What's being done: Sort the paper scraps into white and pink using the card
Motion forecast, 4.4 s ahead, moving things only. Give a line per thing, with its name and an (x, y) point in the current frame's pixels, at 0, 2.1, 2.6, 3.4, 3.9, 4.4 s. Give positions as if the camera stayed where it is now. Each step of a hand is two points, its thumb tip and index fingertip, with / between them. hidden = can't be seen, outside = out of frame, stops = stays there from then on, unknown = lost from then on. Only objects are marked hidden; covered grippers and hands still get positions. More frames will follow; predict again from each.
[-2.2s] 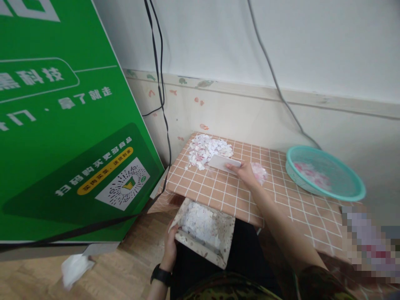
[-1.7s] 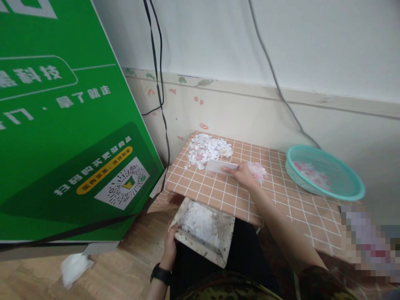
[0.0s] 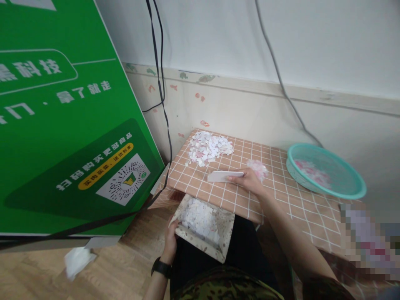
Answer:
white card: (224, 177) (235, 186) (227, 197) (218, 193) (219, 173) (215, 198)
left hand: (177, 219)/(180, 216) (177, 226)/(178, 226) unknown
right hand: (228, 177)/(229, 180) (237, 186)/(236, 183) (231, 195)/(228, 191) (221, 194)/(220, 195) (220, 176)/(218, 175) (218, 201)/(219, 205)

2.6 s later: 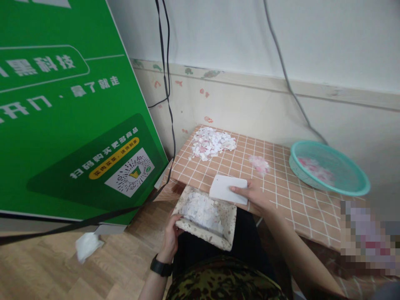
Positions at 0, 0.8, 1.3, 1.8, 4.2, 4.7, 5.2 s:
white card: (228, 189) (220, 185) (221, 167) (217, 190) (232, 148) (243, 151) (243, 153)
square speckled tray: (204, 215) (202, 214) (202, 214) (202, 215) hidden (214, 234) (215, 232)
right hand: (232, 187)/(229, 184) (223, 186)/(222, 188) (222, 169)/(220, 169) (219, 192)/(220, 196) (237, 150)/(233, 149) (246, 151)/(246, 153) (246, 153)/(246, 156)

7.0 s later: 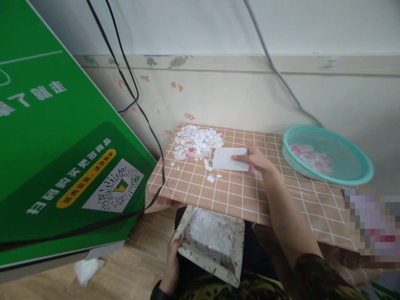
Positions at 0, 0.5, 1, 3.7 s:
white card: (231, 159) (227, 162) (224, 162) (234, 178)
small clump of white paper scraps: (211, 178) (211, 178) (211, 178) (213, 193)
right hand: (232, 159)/(233, 158) (229, 162)/(228, 159) (226, 162)/(226, 160) (239, 181)/(242, 182)

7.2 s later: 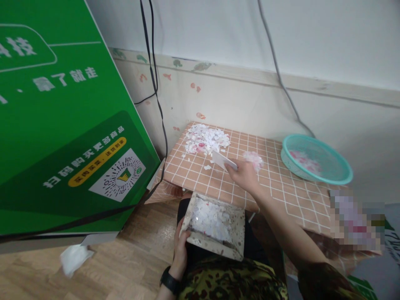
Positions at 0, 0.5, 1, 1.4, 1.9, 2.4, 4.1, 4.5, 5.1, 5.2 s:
white card: (224, 162) (227, 160) (217, 165) (217, 171) (214, 175) (213, 176) (214, 192) (204, 187) (243, 174) (248, 170)
square speckled tray: hidden (215, 225) (209, 220) (205, 216) (203, 212) (200, 212) (199, 212) (202, 215) (211, 223) (212, 222)
white paper scrap: (207, 167) (207, 167) (207, 167) (205, 171) (203, 176) (201, 180) hidden hidden hidden hidden
right hand: (228, 164)/(224, 163) (231, 163)/(229, 164) (223, 169)/(217, 167) (222, 175)/(218, 170) (218, 179)/(213, 174) (218, 183)/(212, 174) (219, 197)/(210, 192) (216, 199)/(205, 188) (249, 184)/(243, 174) (250, 177)/(246, 171)

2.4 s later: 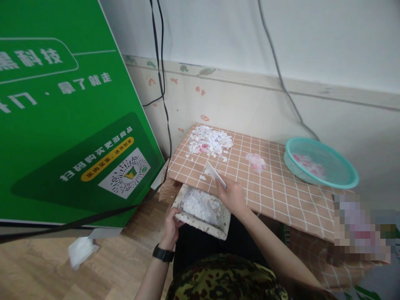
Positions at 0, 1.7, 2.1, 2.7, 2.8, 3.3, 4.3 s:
white card: (215, 175) (215, 190) (206, 186) (244, 175) (249, 171) (239, 161) (229, 162)
square speckled tray: (202, 211) (200, 211) (204, 214) (212, 222) stops
left hand: (180, 209)/(180, 205) (179, 208)/(179, 207) (183, 214)/(183, 213) (188, 220)/(188, 211) stops
right hand: (219, 182)/(214, 174) (220, 195)/(211, 190) (217, 198)/(207, 187) (250, 185)/(245, 175) (251, 178)/(248, 172) (242, 164)/(239, 165) (234, 163)/(230, 161)

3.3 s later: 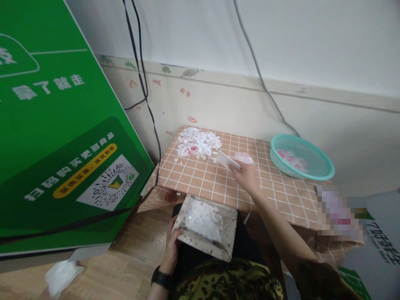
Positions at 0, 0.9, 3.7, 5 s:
white card: (228, 162) (219, 164) (218, 169) (247, 163)
right hand: (231, 165)/(229, 165) (223, 164)/(219, 163) (222, 174)/(217, 170) (250, 167)/(249, 165)

